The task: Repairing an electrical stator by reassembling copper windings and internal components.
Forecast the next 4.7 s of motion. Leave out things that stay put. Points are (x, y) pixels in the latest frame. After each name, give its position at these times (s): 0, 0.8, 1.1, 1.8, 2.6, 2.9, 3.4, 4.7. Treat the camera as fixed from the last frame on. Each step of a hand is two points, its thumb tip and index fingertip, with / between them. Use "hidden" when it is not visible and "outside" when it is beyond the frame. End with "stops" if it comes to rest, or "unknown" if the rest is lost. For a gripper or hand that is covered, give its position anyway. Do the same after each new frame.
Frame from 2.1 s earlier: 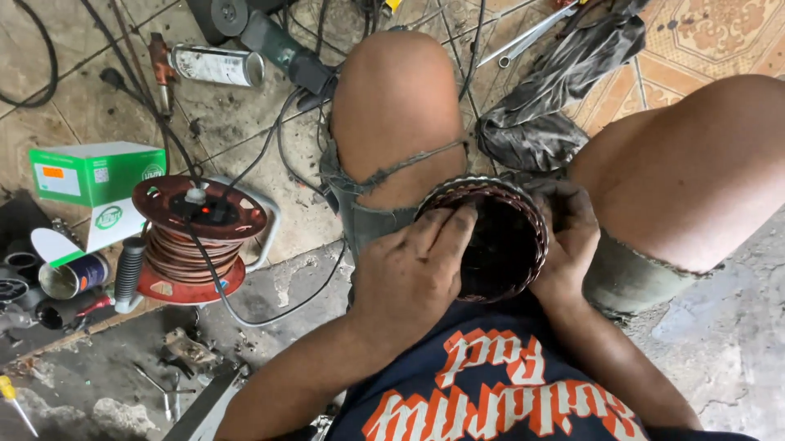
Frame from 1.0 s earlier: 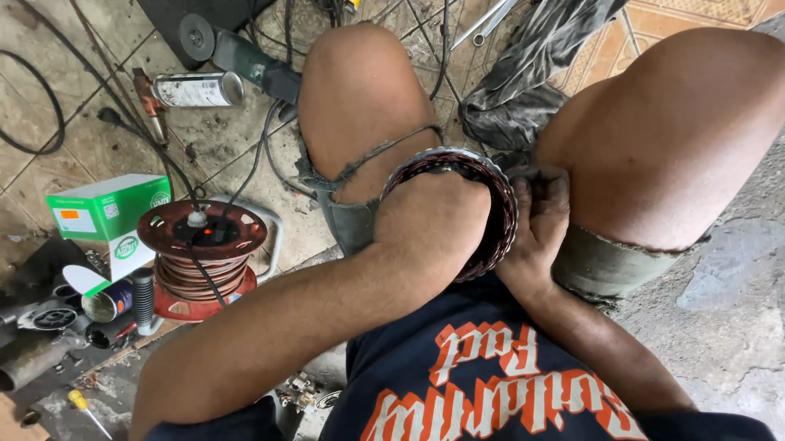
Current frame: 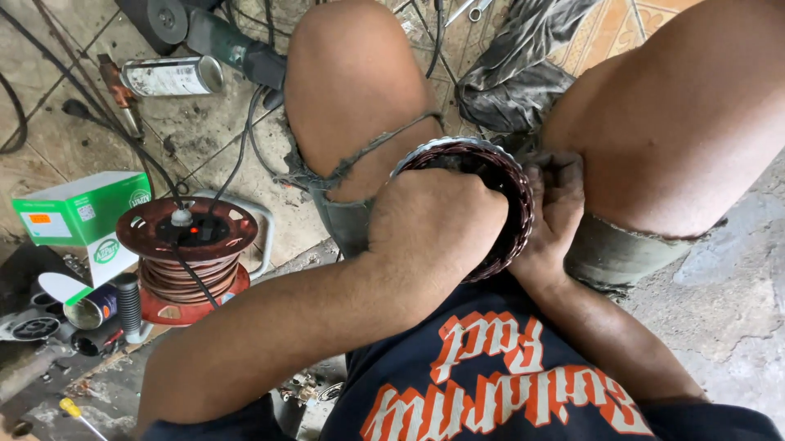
copper-wound alternator stator with attached rectifier assembly: (469, 206) (465, 206) (465, 206) (472, 201) (458, 192) (442, 217) (428, 240) (452, 213)
left hand: (461, 216)/(452, 223) (459, 221)/(451, 227) (457, 218)/(451, 222) (477, 190)/(465, 222) (462, 199)/(450, 205) (452, 237)/(452, 227) (443, 249)/(447, 240) (436, 223)/(438, 247)
right hand: (529, 172)/(534, 164) (533, 172)/(537, 167) (533, 169)/(537, 165) (532, 161)/(531, 161) (528, 160)/(527, 153) (517, 188)/(529, 183) (480, 227)/(497, 229) (526, 147)/(528, 139)

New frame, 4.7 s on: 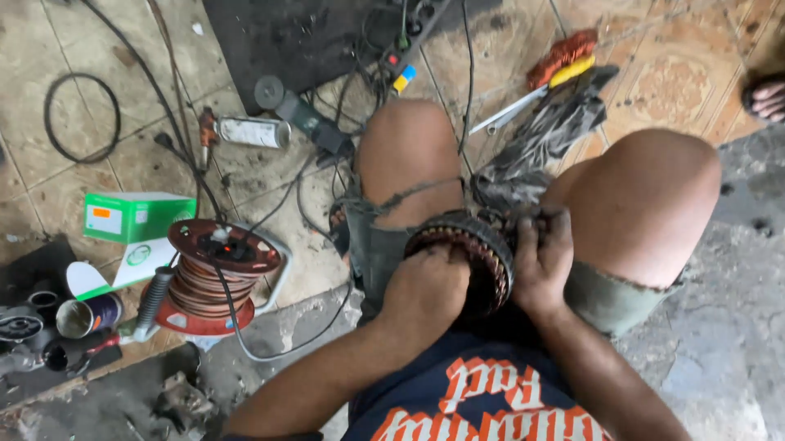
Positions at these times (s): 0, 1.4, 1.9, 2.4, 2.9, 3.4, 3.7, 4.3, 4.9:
copper-wound alternator stator with attached rectifier assembly: (466, 258) (480, 255) (474, 262) (458, 278) (481, 246) (481, 235) (469, 232) stops
left hand: (454, 261)/(452, 281) (470, 264)/(470, 264) (477, 285)/(471, 285) (474, 300)/(478, 282) (482, 225)/(477, 254) (476, 237)/(465, 257) (480, 226)/(469, 230) (468, 234)/(459, 239) (472, 228)/(465, 257)
right hand: (527, 220)/(529, 215) (536, 205)/(533, 203) (537, 236)/(539, 226) (508, 283)/(504, 275) (521, 226)/(510, 226) (512, 229)/(506, 222) (507, 226)/(502, 218) (506, 227)/(494, 221) (512, 223)/(506, 215)

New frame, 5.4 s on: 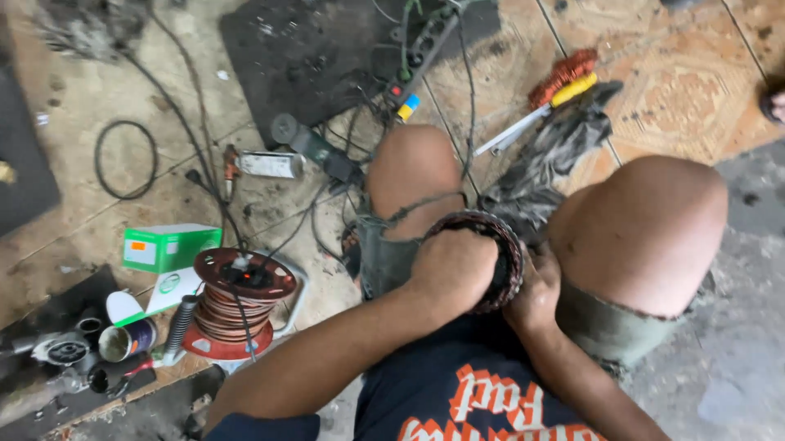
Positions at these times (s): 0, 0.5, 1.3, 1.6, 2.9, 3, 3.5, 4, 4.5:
copper-wound alternator stator with attached rectifier assembly: (481, 258) (497, 255) (489, 259) (489, 264) (488, 304) (488, 303) (493, 315) (486, 307) (475, 299)
left hand: (483, 247)/(471, 274) (472, 211)/(463, 242) (509, 257)/(497, 277) (517, 252)/(493, 282) (535, 257)/(517, 269) (517, 261)/(534, 256) (494, 293)/(505, 302) (471, 333)/(498, 324) (489, 361)/(493, 354)
right hand: (521, 247)/(517, 240) (530, 252)/(527, 237) (534, 249)/(529, 241) (532, 250)/(526, 243) (510, 270)/(511, 272) (502, 271)/(508, 268) (488, 306)/(503, 253) (502, 336)/(482, 282) (503, 344)/(489, 313)

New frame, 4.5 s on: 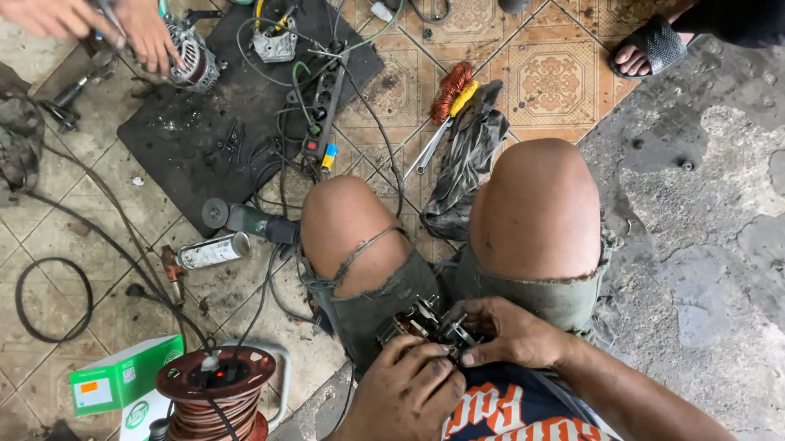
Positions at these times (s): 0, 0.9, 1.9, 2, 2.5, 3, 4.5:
copper-wound alternator stator with attached rectifier assembly: (426, 331) (438, 312) (427, 305) (428, 304) (422, 305) (429, 312) (418, 308)
left hand: (455, 387)/(457, 378) (441, 368)/(447, 344) (414, 346)/(411, 333) (424, 347)/(411, 330) (427, 352)/(425, 344) (437, 359)/(431, 352) (441, 361)/(437, 350)
right hand: (466, 362)/(445, 337) (473, 342)/(469, 315) (465, 334)/(467, 297) (465, 334)/(466, 296) (462, 334)/(464, 299) (462, 335)/(465, 307) (455, 327)/(460, 304)

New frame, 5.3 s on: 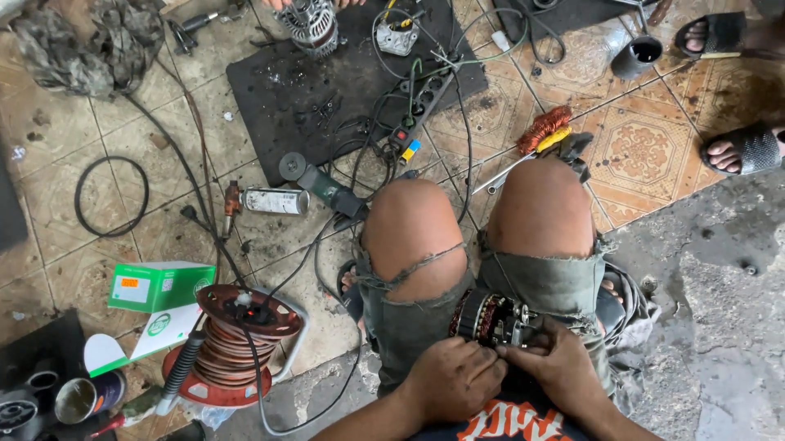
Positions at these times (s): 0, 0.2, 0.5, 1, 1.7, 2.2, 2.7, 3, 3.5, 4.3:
copper-wound alternator stator with attached rectifier assembly: (493, 322) (493, 323) (485, 325) (489, 327) (505, 344) (500, 277) (504, 254) (502, 257) (500, 251) (493, 252)
left hand: (503, 373)/(504, 362) (503, 375)/(506, 362) (505, 380)/(511, 367) (489, 361)/(481, 336) (495, 318)/(499, 306) (500, 236)/(502, 227) (529, 289)/(520, 259) (546, 293)/(532, 280) (531, 281)/(527, 279) (516, 275)/(513, 277)
right hand: (507, 355)/(518, 342) (512, 358)/(523, 339) (521, 359)/(525, 329) (516, 360)/(526, 332) (522, 369)/(521, 333) (513, 284)/(524, 258) (518, 266)/(524, 252) (519, 274)/(525, 259) (518, 271)/(526, 256) (515, 260)/(513, 252)

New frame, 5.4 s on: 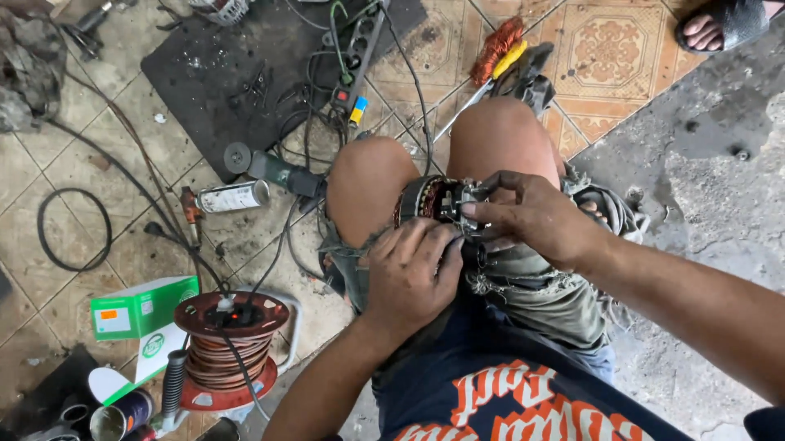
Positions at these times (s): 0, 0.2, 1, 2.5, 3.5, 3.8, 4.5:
copper-wound alternator stator with attached rectifier assembly: (439, 209) (437, 213) (440, 214) (432, 220) (430, 222) (430, 224) (443, 234)
left hand: (463, 236)/(460, 232) (466, 245)/(458, 237) (456, 249)/(455, 242) (446, 274)/(437, 259) (436, 265)/(432, 251) (435, 267)/(432, 247) (448, 269)/(447, 257)
right hand: (465, 208)/(474, 198) (451, 227)/(469, 206) (452, 227)/(468, 200) (473, 271)/(471, 215) (482, 260)/(480, 209) (475, 260)/(479, 209) (464, 258)/(486, 222)

